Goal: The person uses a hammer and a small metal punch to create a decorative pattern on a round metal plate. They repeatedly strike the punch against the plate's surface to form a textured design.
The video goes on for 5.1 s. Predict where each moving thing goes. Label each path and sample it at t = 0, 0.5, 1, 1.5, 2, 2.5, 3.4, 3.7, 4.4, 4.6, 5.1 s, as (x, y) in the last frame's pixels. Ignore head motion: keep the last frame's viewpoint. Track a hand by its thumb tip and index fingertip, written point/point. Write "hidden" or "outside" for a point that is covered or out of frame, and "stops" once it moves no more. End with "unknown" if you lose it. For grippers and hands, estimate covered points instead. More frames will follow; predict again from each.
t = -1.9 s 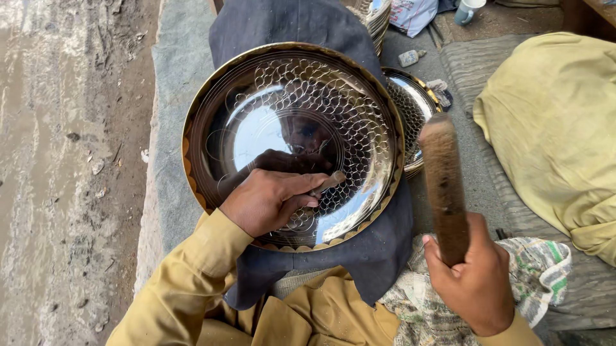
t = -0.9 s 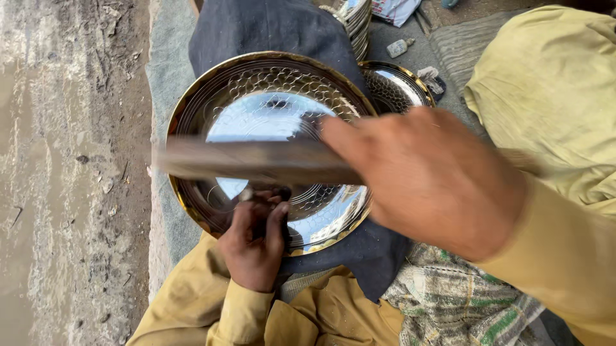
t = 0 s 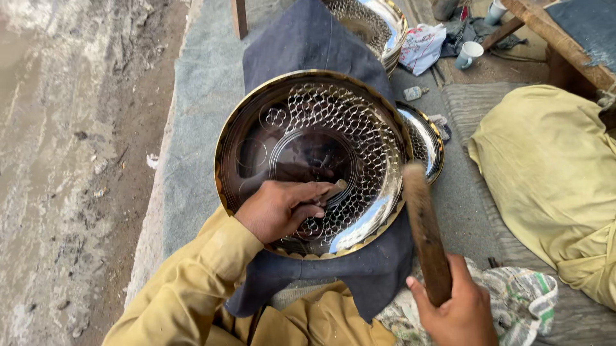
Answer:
wooden mallet stick: (427, 235) (386, 197) (376, 188) (394, 210) (381, 282) (385, 204) (413, 181) (361, 164) (380, 236) (374, 260) (408, 235)
small metal punch: (331, 191) (316, 188) (284, 202) (324, 197) (341, 242) (316, 194) (290, 191) (281, 191) (325, 211) (338, 221) (293, 190)
left hand: (325, 216)/(333, 186) (313, 207)/(318, 186) (302, 210)/(285, 201) (319, 218)/(324, 195) (317, 233)/(347, 232) (305, 212)/(317, 184) (295, 211)/(277, 201) (301, 208)/(287, 195) (319, 222)/(327, 203) (319, 230)/(341, 217) (299, 210)/(290, 184)
right hand: (409, 280)/(433, 259) (419, 224)/(417, 204) (404, 195)/(390, 177) (409, 255)/(420, 228) (369, 304)/(388, 288) (411, 242)/(422, 221) (378, 178)/(369, 155) (411, 186)/(393, 166) (407, 274)/(416, 249) (377, 296)/(393, 281) (384, 273)/(408, 264)

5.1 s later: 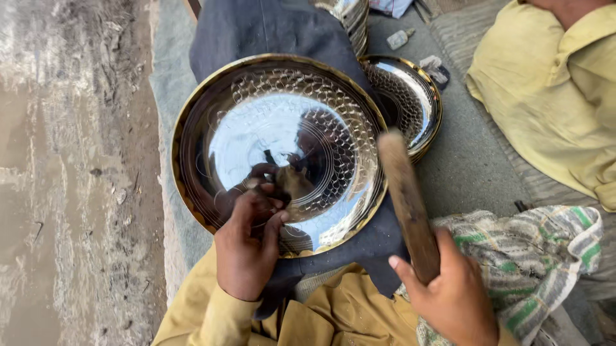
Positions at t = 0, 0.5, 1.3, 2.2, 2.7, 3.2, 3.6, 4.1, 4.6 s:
wooden mallet stick: (411, 211) (321, 168) (363, 172) (422, 238) (414, 218) (374, 169) (371, 160) (406, 208) (425, 217)
small metal punch: (272, 195) (259, 209) (293, 193) (338, 221) (275, 195) (275, 196) (275, 196) (319, 205) (331, 207)
left hand: (283, 214)/(267, 190) (285, 215)/(260, 208) (302, 216)/(295, 187) (313, 234)/(341, 215) (294, 218)/(278, 191) (292, 215)/(270, 216) (296, 214)/(279, 195) (317, 228)/(328, 194) (313, 226)/(329, 200)
right hand: (392, 259)/(417, 243) (375, 194)/(354, 152) (415, 208)/(402, 182) (404, 275)/(427, 259) (402, 263)/(423, 248) (345, 170)/(338, 155) (396, 164)/(375, 144) (415, 256)/(427, 240) (418, 262)/(435, 243)

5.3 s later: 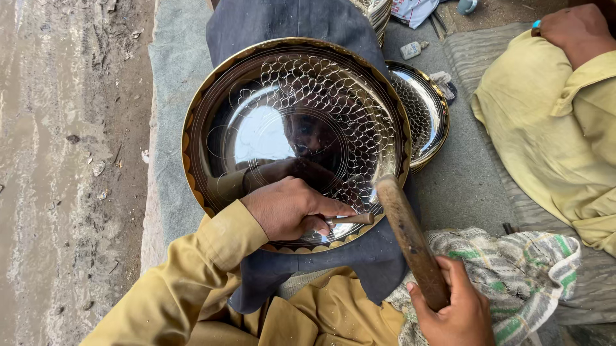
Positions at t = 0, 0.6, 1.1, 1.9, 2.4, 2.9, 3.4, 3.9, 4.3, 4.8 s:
wooden mallet stick: (414, 245) (387, 201) (354, 147) (388, 191) (418, 238) (416, 227) (385, 178) (347, 145) (348, 152) (422, 227)
small metal punch: (350, 220) (318, 195) (270, 201) (309, 195) (347, 209) (346, 198) (291, 196) (269, 202) (278, 190) (342, 198)
left hand: (326, 230)/(355, 213) (314, 214)/(319, 186) (299, 209)/(276, 208) (315, 213)/(317, 183) (330, 225)/(360, 202) (330, 217)/(350, 190) (300, 209)/(286, 192) (300, 206)/(278, 203) (302, 206)/(289, 197) (331, 218)/(352, 183)
right hand: (412, 286)/(435, 261) (422, 232)/(422, 211) (398, 161)/(371, 121) (430, 209)/(423, 184) (418, 276)/(439, 254) (429, 265)/(440, 247) (422, 192)/(401, 161) (347, 158)/(337, 125) (407, 177)/(386, 149) (416, 265)/(437, 235)

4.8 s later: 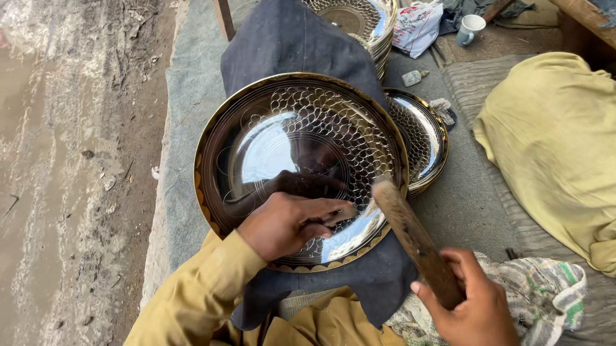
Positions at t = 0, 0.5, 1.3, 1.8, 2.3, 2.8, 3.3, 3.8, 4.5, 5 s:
wooden mallet stick: (419, 245) (413, 272) (381, 180) (350, 160) (389, 200) (419, 208) (409, 185) (360, 165) (377, 175) (366, 163)
small metal punch: (339, 216) (352, 236) (277, 223) (267, 216) (314, 200) (327, 204) (289, 214) (253, 223) (222, 227) (287, 204)
left hand: (329, 236)/(348, 203) (318, 244)/(351, 228) (299, 222)/(282, 222) (299, 219)/(282, 218) (316, 222)/(321, 190) (317, 219)/(324, 196) (290, 220)/(275, 207) (281, 221)/(264, 215) (254, 230)/(225, 198) (310, 211)/(292, 209)
right hand: (414, 284)/(434, 254) (422, 302)/(441, 277) (366, 182)/(340, 160) (335, 180)/(332, 150) (442, 240)/(436, 194) (428, 252)/(432, 226) (365, 192)/(354, 173) (307, 196)/(320, 178) (400, 211)/(407, 178) (419, 189)/(411, 154)

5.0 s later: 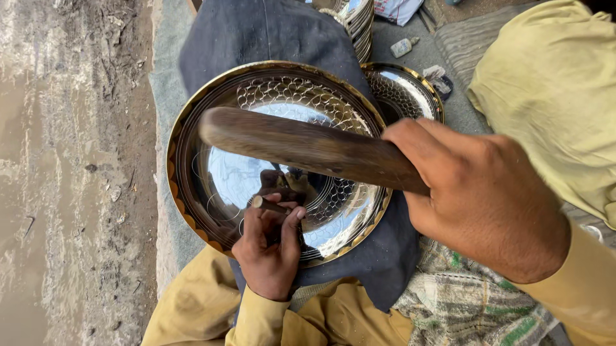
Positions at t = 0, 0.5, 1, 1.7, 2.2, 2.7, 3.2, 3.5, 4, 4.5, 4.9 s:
wooden mallet stick: (342, 157) (386, 182) (388, 192) (398, 205) (376, 134) (315, 153) (387, 229) (385, 265) (367, 196) (362, 174) (382, 212)
small metal punch: (272, 207) (293, 200) (310, 200) (317, 194) (256, 224) (266, 221) (313, 217) (330, 236) (285, 216) (271, 217) (307, 215)
left hand: (298, 210)/(279, 211) (308, 209)/(296, 193) (314, 215)/(307, 184) (312, 214)/(313, 186) (280, 244)/(267, 220) (293, 234)/(273, 221) (313, 236)/(314, 204) (314, 253)/(339, 229) (293, 232)/(276, 202) (290, 234)/(268, 212) (307, 238)/(311, 203)
right hand: (404, 178)/(389, 141) (452, 206)/(437, 173) (434, 230)/(431, 198) (435, 244)/(440, 214) (379, 182)/(396, 164) (378, 176)/(353, 140) (418, 257)/(419, 227) (398, 299)/(410, 273) (398, 215)/(371, 190) (370, 189)/(354, 178) (414, 243)/(413, 211)

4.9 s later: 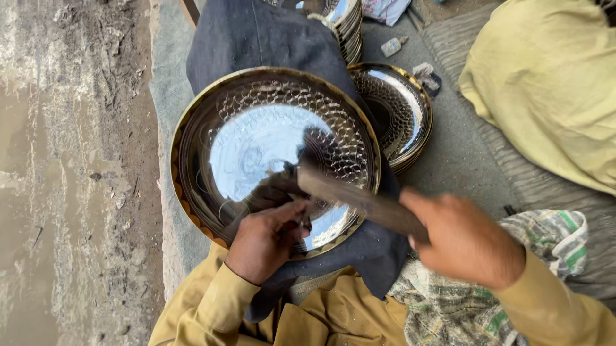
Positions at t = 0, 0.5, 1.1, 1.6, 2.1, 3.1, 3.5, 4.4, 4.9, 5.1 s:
wooden mallet stick: (373, 207) (389, 231) (318, 174) (345, 165) (337, 157) (386, 214) (403, 219) (321, 144) (362, 142) (331, 122)
small metal punch: (303, 211) (291, 211) (262, 212) (287, 207) (265, 222) (320, 211) (289, 206) (267, 216) (277, 207) (286, 199)
left hand: (303, 234)/(306, 200) (298, 236)/(289, 200) (283, 232)/(261, 214) (296, 230)/(281, 201) (291, 227)/(262, 216) (317, 233)/(320, 200) (306, 226)/(297, 198) (295, 224)/(266, 215) (302, 223)/(280, 209) (308, 220)/(283, 197)
right hand: (404, 234)/(402, 204) (389, 273)/(404, 249) (364, 195)/(341, 174) (390, 204)/(371, 165) (341, 177)/(318, 158) (416, 246)/(419, 227) (399, 258)/(417, 247) (323, 157)/(308, 133) (361, 158)/(332, 142) (386, 145)/(369, 118)

